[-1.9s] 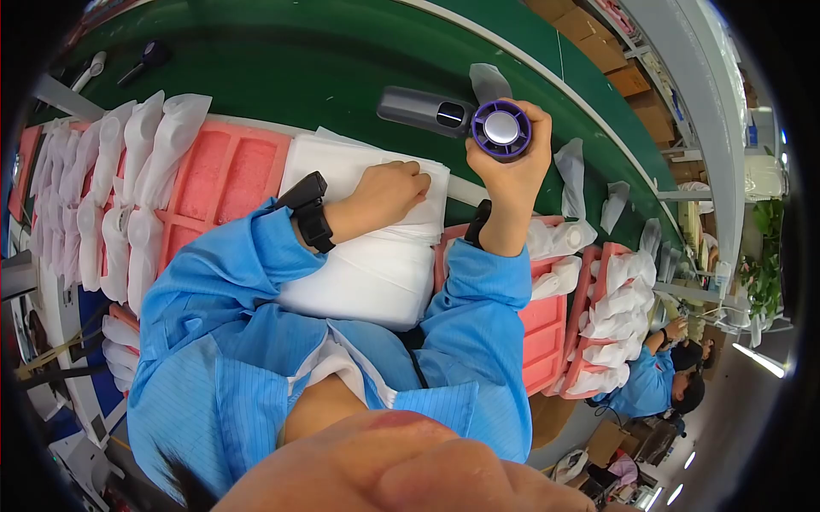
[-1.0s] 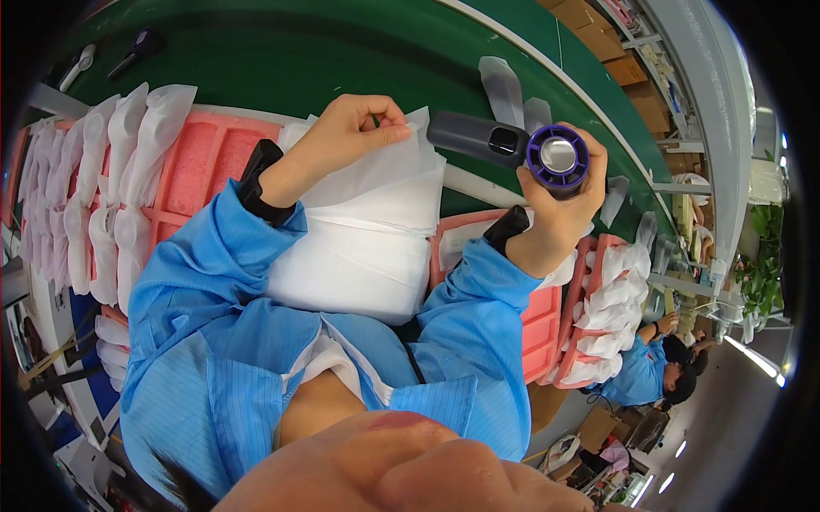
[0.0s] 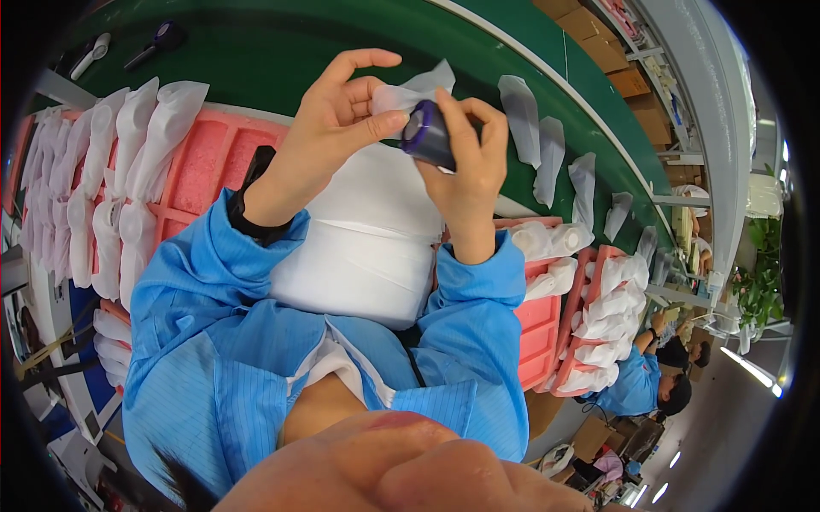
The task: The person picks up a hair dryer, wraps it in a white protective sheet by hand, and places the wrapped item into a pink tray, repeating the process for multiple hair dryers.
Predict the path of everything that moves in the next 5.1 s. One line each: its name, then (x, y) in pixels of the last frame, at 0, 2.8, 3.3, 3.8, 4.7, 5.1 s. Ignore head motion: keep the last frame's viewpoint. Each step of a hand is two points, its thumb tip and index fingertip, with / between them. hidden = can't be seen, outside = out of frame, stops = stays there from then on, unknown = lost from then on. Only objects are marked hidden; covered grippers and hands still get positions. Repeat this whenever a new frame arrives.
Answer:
gray and purple handheld dryer: (429, 132) (507, 124) stops
gray and purple handheld dryer: (156, 44) (364, 73) (477, 104) (517, 137) (448, 133) (415, 128)
white protective sleeve: (410, 93) (507, 124) stops
white protective sleeve: hidden (366, 175) (366, 175) (381, 178) (394, 118) (396, 88)
left hand: (402, 113)/(407, 77) (371, 83)/(362, 51) (423, 195)/(424, 170) (407, 164)/(409, 160) (393, 92)/(398, 100) (400, 115)/(399, 113)
right hand: (419, 144)/(439, 96) (419, 129)/(444, 89) (476, 136)/(503, 101) (515, 174)/(541, 122) (444, 158)/(457, 114) (410, 142)/(430, 94)

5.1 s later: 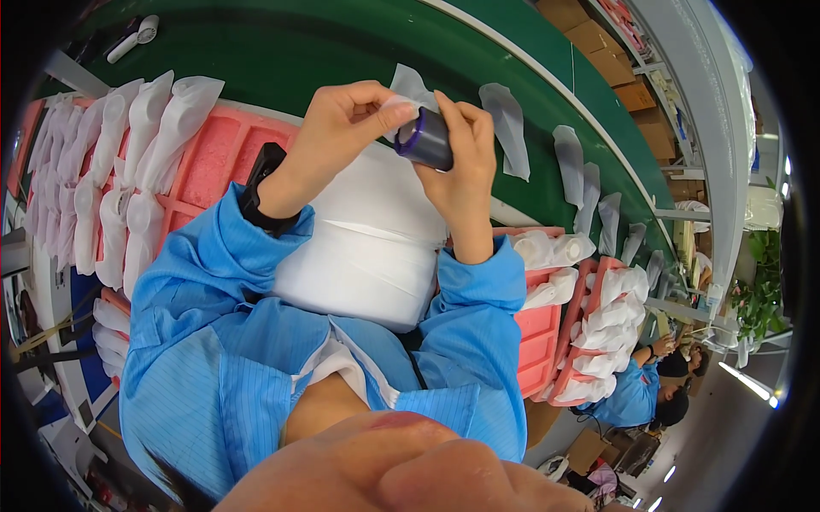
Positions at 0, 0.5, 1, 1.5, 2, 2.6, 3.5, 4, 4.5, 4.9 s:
gray and purple handheld dryer: (424, 136) (454, 133) (424, 111) (424, 107) (453, 98) (514, 159) stops
white handheld dryer: (135, 37) (135, 37) (135, 37) (135, 37) (135, 37) (153, 40) (391, 80) (580, 178) (551, 161) (502, 175)
white protective sleeve: (407, 96) (443, 123) (437, 111) (424, 107) (454, 98) (514, 159) stops
white protective sleeve: hidden hidden hidden hidden hidden hidden (374, 184) (374, 184) (388, 189) (413, 149)
left hand: (412, 122)/(411, 120) (423, 167)/(450, 139) (415, 138)/(417, 91) (396, 103)/(387, 94) outside (154, 48)/(148, 36) (333, 74)/(369, 48) (435, 183)/(435, 163) (424, 174)/(420, 168) (416, 119)/(414, 121)
right hand: (420, 149)/(442, 104) (423, 144)/(466, 94) (400, 158)/(410, 120) (411, 152)/(417, 122) (469, 135)/(482, 109) (441, 138)/(443, 111) (410, 138)/(448, 87) (490, 141)/(539, 116) (512, 160)/(556, 128) (461, 186)/(506, 129)

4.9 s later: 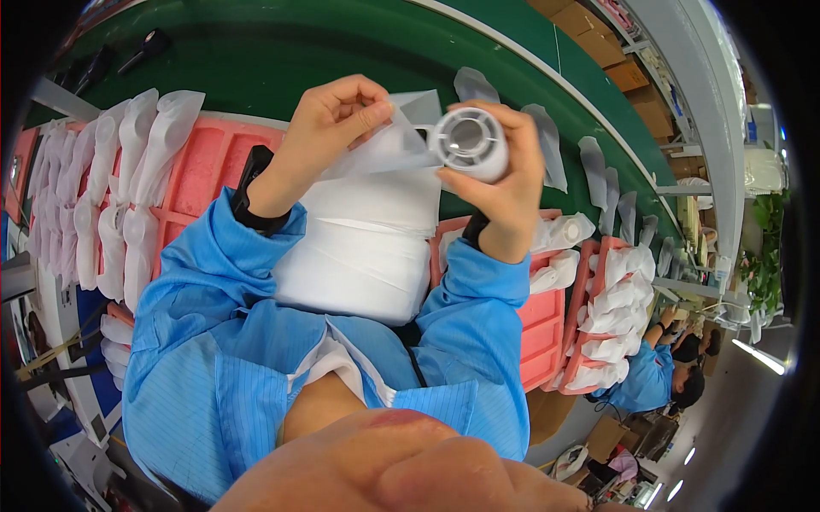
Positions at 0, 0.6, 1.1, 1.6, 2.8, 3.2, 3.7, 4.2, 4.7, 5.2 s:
white handheld dryer: (459, 143) (410, 123) (380, 111) (396, 90) (335, 82) (192, 125) (192, 154) stops
gray and purple handheld dryer: (145, 50) (145, 50) (145, 50) (145, 50) (145, 50) (145, 50) (169, 48) (190, 48) (270, 31) (464, 112)
white protective sleeve: (388, 138) (390, 110) (386, 106) (405, 91) (349, 77) (200, 119) (192, 154) stops
left hand: (387, 108)/(386, 111) (394, 151)/(408, 131) (396, 123)/(409, 75) (379, 111)/(367, 65) (386, 90)/(376, 24) (239, 118)/(195, 61) (199, 47)/(178, 19) (168, 69)/(176, 39) (237, 68)/(247, 37) (392, 101)/(396, 101)
right hand: (439, 169)/(478, 106) (392, 145)/(413, 85) (379, 150)/(421, 97) (388, 139)/(403, 104) (406, 150)/(408, 108) (398, 150)/(398, 111) (405, 150)/(401, 125) (409, 147)/(404, 125) (395, 142)/(409, 94) (439, 140)/(474, 89)

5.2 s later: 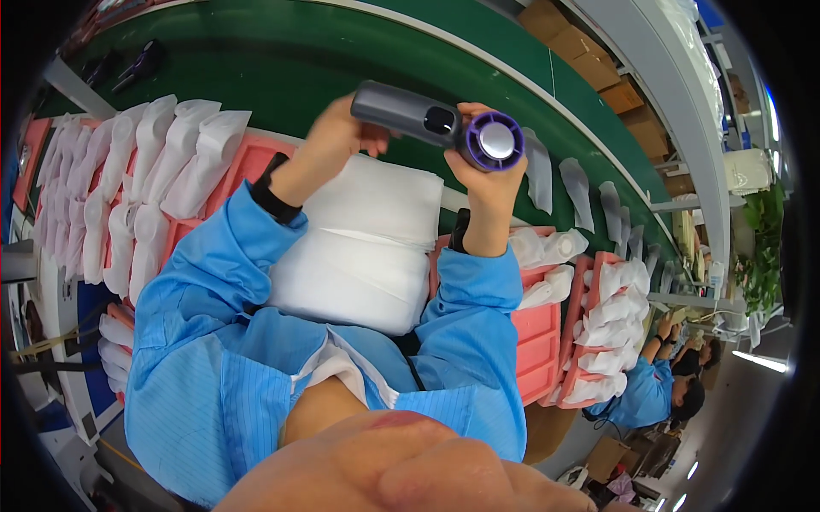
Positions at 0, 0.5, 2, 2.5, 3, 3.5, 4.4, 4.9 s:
gray and purple handheld dryer: (461, 129) (442, 117) (432, 134) (404, 140) (399, 135) (406, 134) (411, 130) (376, 160)
white protective sleeve: (374, 198) (374, 198) (393, 110) (384, 114) (388, 122) (407, 119) (410, 130) (374, 161)
left hand: (396, 120)/(400, 121) (406, 200)/(403, 190) (380, 117)/(388, 119) (398, 161)/(400, 142) (403, 184)/(421, 166) (393, 163)/(422, 125) (394, 147)/(384, 127) (353, 85)/(360, 93)
right hand: (439, 156)/(470, 110) (436, 141)/(464, 114) (422, 151)/(444, 114) (399, 155)/(411, 107) (403, 149)/(422, 112) (391, 159)/(421, 112) (390, 159)/(407, 131) (385, 190)/(381, 171)

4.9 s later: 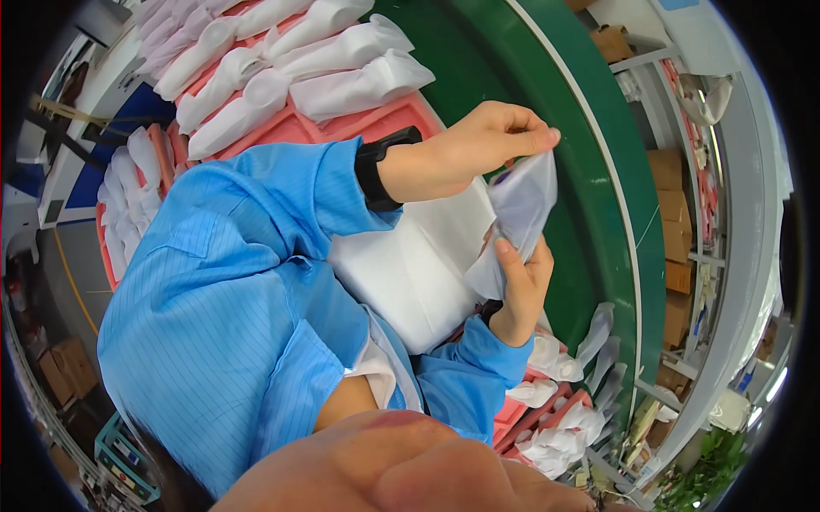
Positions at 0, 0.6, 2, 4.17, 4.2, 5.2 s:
gray and purple handheld dryer: (516, 215) (569, 204) hidden (596, 283) stops
gray and purple handheld dryer: outside outside (590, 232) (541, 218) (541, 218) (568, 206)
white protective sleeve: (516, 215) (569, 204) hidden (596, 283) stops
white protective sleeve: hidden (464, 218) (464, 218) (548, 194) (551, 195) (573, 206)
left hand: (554, 151)/(548, 158) (516, 68)/(514, 40) (485, 250)/(497, 237) (536, 187)/(549, 173) (532, 192)/(547, 179) (533, 221)/(564, 189)
right hand: (500, 239)/(504, 220) (548, 220)/(568, 211) (563, 246)/(602, 234) (500, 221)/(548, 194) (499, 218)/(547, 192) (496, 215)/(528, 190)

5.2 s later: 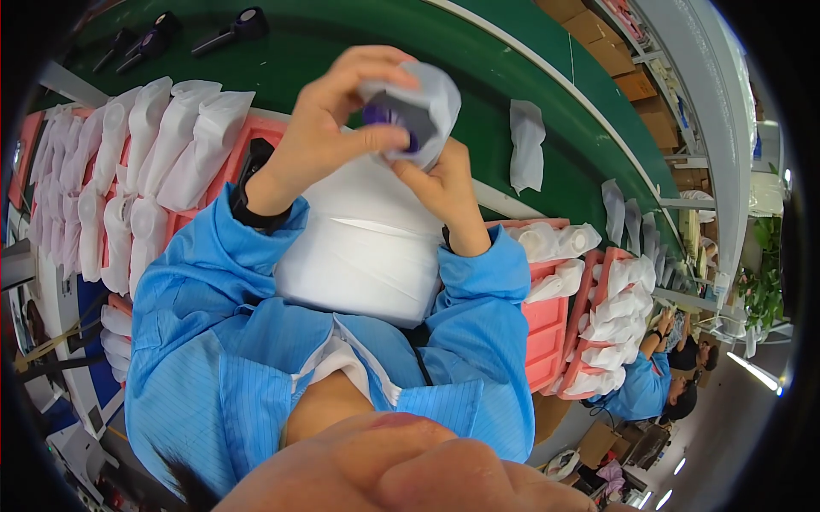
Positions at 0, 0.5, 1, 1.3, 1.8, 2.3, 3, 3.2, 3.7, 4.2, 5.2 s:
gray and purple handheld dryer: (410, 115) (431, 101) (451, 91) (460, 80) stops
gray and purple handheld dryer: (233, 29) (233, 29) (233, 29) (251, 37) (454, 124) (458, 121) (536, 172) (486, 161) (429, 138) (437, 132) (416, 103)
white protective sleeve: (420, 109) (437, 101) (451, 91) (460, 80) stops
white protective sleeve: hidden hidden hidden (373, 180) (373, 180) (373, 180) (396, 162) (407, 144) (401, 103) (411, 115) (418, 103)
left hand: (405, 151)/(412, 95) (399, 127)/(392, 112) (304, 10)/outside (298, 31)/(269, 12) (427, 142)/(434, 76) (422, 197)/(421, 178) (408, 135)/(402, 136) (398, 121)/(397, 123) (372, 95)/(389, 77) (415, 175)/(444, 149) (411, 135)/(399, 100)
right hand: (391, 161)/(402, 116) (410, 139)/(426, 107) (454, 122)/(471, 98) (437, 128)/(454, 93) (419, 124)/(451, 89) (435, 133)/(461, 99) (532, 200)/(558, 151) (491, 188)/(509, 134) (422, 155)/(438, 100) (421, 149)/(453, 90) (414, 149)/(434, 116)

